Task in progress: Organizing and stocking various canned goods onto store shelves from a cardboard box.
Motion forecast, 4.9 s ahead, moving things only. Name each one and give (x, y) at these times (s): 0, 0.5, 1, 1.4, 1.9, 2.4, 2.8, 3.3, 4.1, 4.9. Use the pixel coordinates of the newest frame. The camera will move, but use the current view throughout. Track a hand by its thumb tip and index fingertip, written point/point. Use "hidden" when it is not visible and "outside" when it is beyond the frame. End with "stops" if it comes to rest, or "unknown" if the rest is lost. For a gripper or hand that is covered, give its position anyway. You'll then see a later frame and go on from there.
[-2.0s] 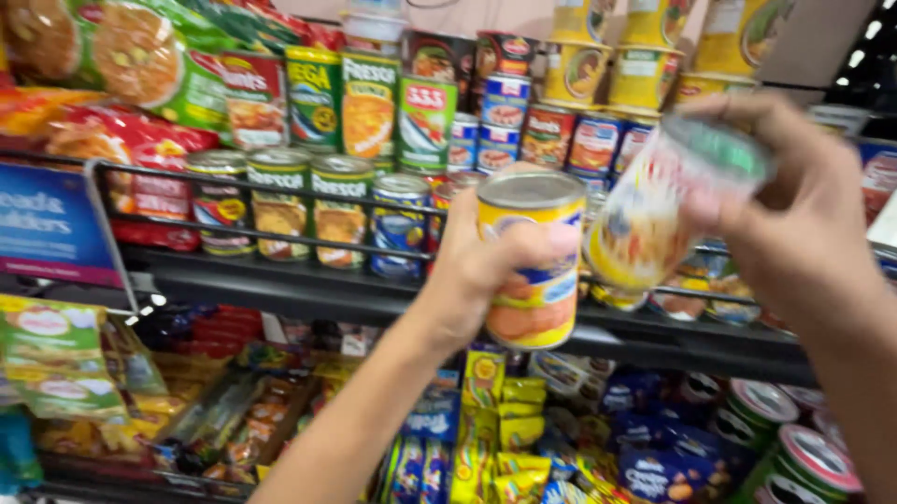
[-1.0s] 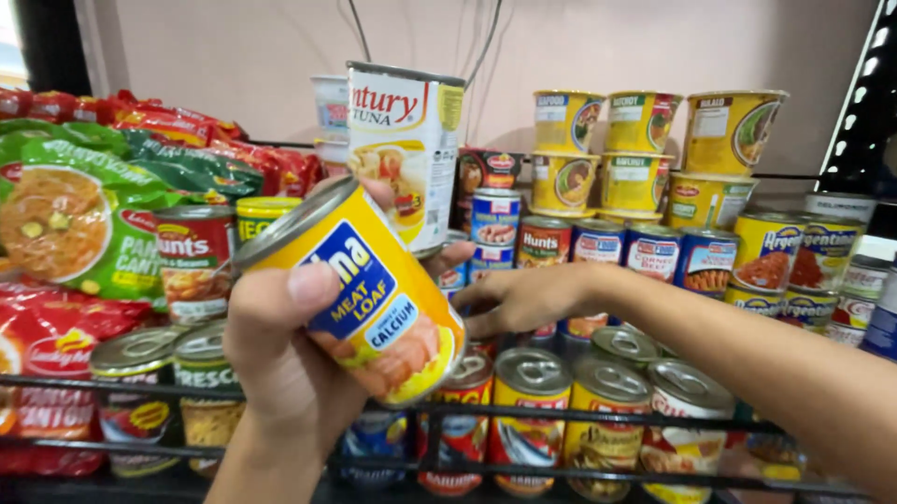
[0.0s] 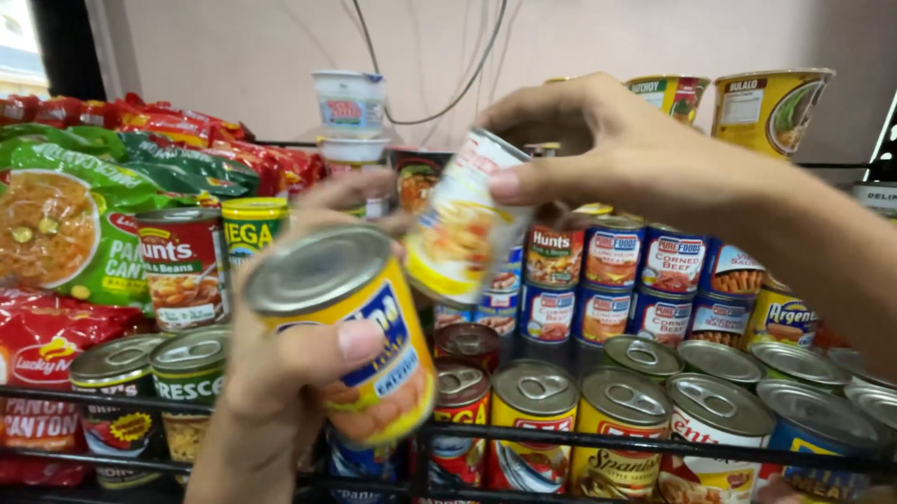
yellow Argentina meat loaf can: (348, 336) (240, 308) (268, 316) (302, 337) (300, 352) (318, 361) (525, 281) (559, 201) (561, 193) (547, 199)
white Century Tuna can: (469, 217) (482, 292) (480, 292) (476, 292) (486, 302) stops
green 555 sardines can: (643, 363) (643, 363) (643, 363) (643, 363) (643, 363) (643, 363) (643, 363) (669, 378) (631, 366) (626, 297)
left hand: (364, 327)/(393, 218) (285, 308)/(211, 234) (317, 310)/(246, 244) (343, 339)/(296, 254) (356, 380)/(291, 276) (283, 374)/(307, 292) (584, 257)/(545, 209) (638, 215)/(557, 162) (631, 225)/(539, 145) (619, 226)/(529, 144)
right hand: (504, 193)/(477, 149) (487, 274)/(462, 224) (467, 289)/(468, 238) (470, 299)/(467, 246) (479, 314)/(471, 261) (697, 414)/(613, 385) (680, 414)/(625, 401) (643, 378)/(619, 384) (609, 339)/(604, 334) (668, 306)/(591, 265)

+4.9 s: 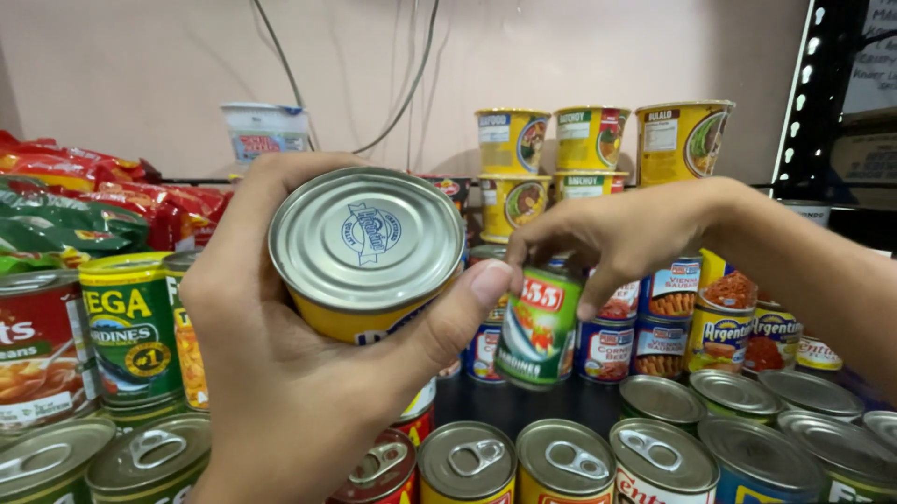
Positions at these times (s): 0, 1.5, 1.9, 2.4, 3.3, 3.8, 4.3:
yellow Argentina meat loaf can: (367, 263) (428, 265) (496, 348) (482, 349) (480, 352) (500, 343) (500, 343)
green 555 sardines can: (538, 326) (470, 423) (470, 423) hidden hidden hidden hidden
left hand: (491, 270)/(389, 184) (533, 331)/(439, 185) (502, 317)/(494, 278) (477, 330)/(498, 294) (459, 299)/(496, 274) (461, 293)/(491, 254) (554, 499)/(570, 460)
right hand: (583, 329)/(508, 292) (471, 416)/(397, 222) (477, 383)/(468, 316) (473, 419)/(458, 356) (478, 430)/(464, 381) (623, 362)/(607, 324) (640, 389)/(615, 369)

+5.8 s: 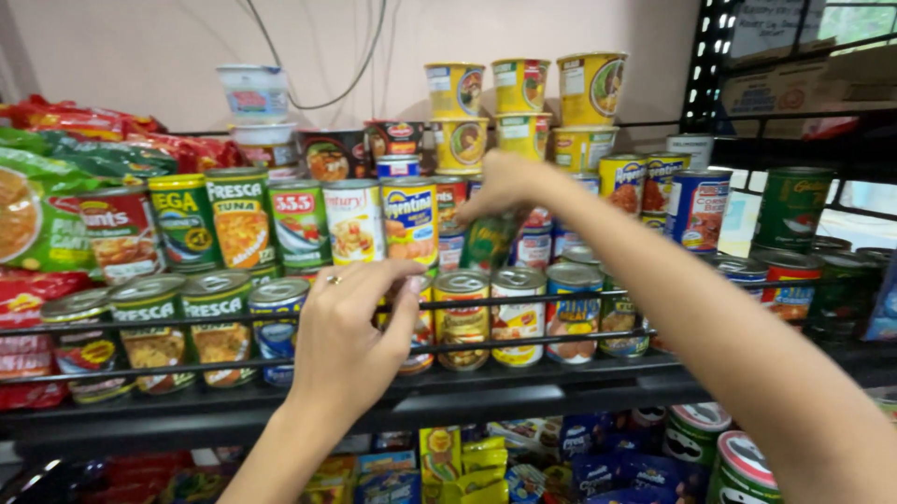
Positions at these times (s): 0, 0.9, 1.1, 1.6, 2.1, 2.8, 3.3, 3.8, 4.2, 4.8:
left hand: (414, 288)/(417, 276) (429, 282)/(429, 270) (457, 292)/(453, 280) (461, 288)/(451, 289) (482, 454)/(471, 429) unknown
right hand: (464, 222)/(500, 199) (455, 266)/(485, 265) (448, 260)/(465, 257) (459, 258)/(483, 266) (569, 321)/(571, 295) outside unknown

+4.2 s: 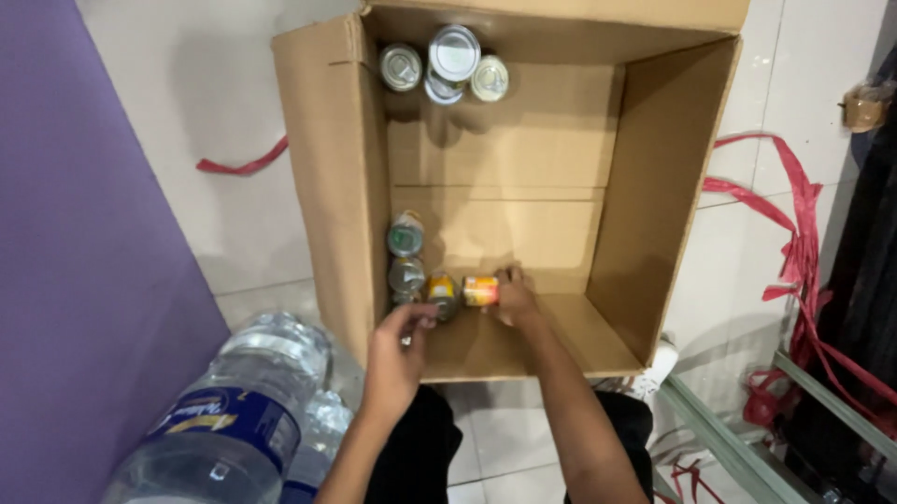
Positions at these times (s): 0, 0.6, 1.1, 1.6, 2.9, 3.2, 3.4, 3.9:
yellow Argentina loaf can with burger picture: (482, 290) (499, 338) (465, 257) (618, 495) hidden hidden hidden hidden
yellow Argentina corned beef can: (443, 295) (443, 295) (509, 349) (567, 397) hidden hidden hidden hidden
left hand: (423, 324)/(431, 312) (496, 333)/(491, 325) (415, 255)/(442, 271) (424, 328)/(450, 327) unknown
right hand: (486, 310)/(495, 274) (522, 269)/(493, 302) (404, 318)/(402, 300) (591, 376)/(563, 349) unknown

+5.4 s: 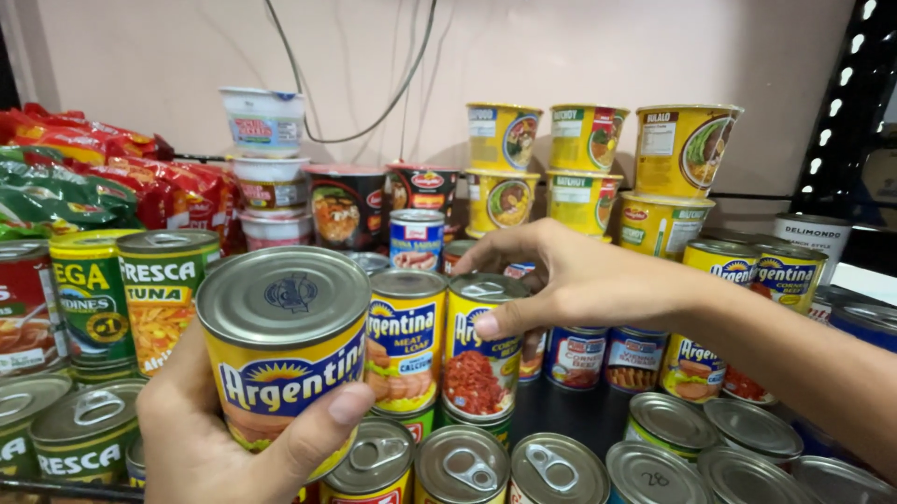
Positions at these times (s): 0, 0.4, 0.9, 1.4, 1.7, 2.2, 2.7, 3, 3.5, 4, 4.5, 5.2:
yellow Argentina loaf can with burger picture: (287, 364) (352, 373) (701, 278) (584, 389) (577, 404) (596, 418) hidden hidden hidden hidden hidden hidden
left hand: (352, 389)/(316, 296) (405, 394)/(362, 302) (615, 377)/(521, 244) (525, 347)/(535, 288) (514, 354)/(533, 284) (539, 324)/(551, 265) outside unknown
right hand: (479, 333)/(451, 279) (495, 281)/(468, 215) (671, 295)/(611, 205) (563, 423)/(550, 376) (554, 420)/(535, 387) (641, 317)/(621, 279) outside outside unknown

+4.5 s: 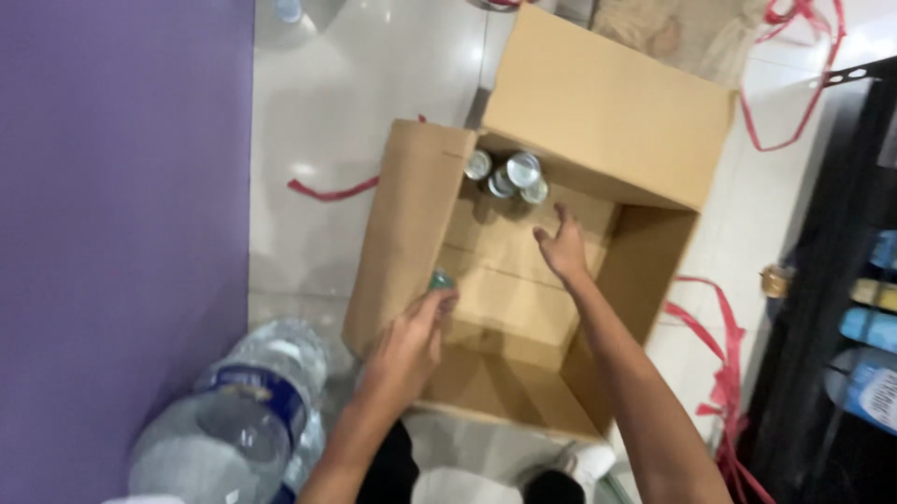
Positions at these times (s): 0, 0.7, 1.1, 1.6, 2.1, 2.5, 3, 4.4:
green Fresca tuna can: (534, 190) (449, 288) (405, 276) (419, 260) outside hidden hidden hidden
red and orange can: (476, 165) (476, 165) (465, 170) (457, 174) outside hidden hidden hidden
left hand: (432, 322)/(449, 296) (472, 327)/(451, 280) (434, 300)/(435, 319) (404, 274)/(422, 294) (535, 406)/(540, 406) outside unknown
right hand: (538, 228)/(556, 205) (498, 328)/(484, 294) (450, 224)/(456, 183) (452, 226)/(451, 185) (656, 426)/(612, 390) outside unknown

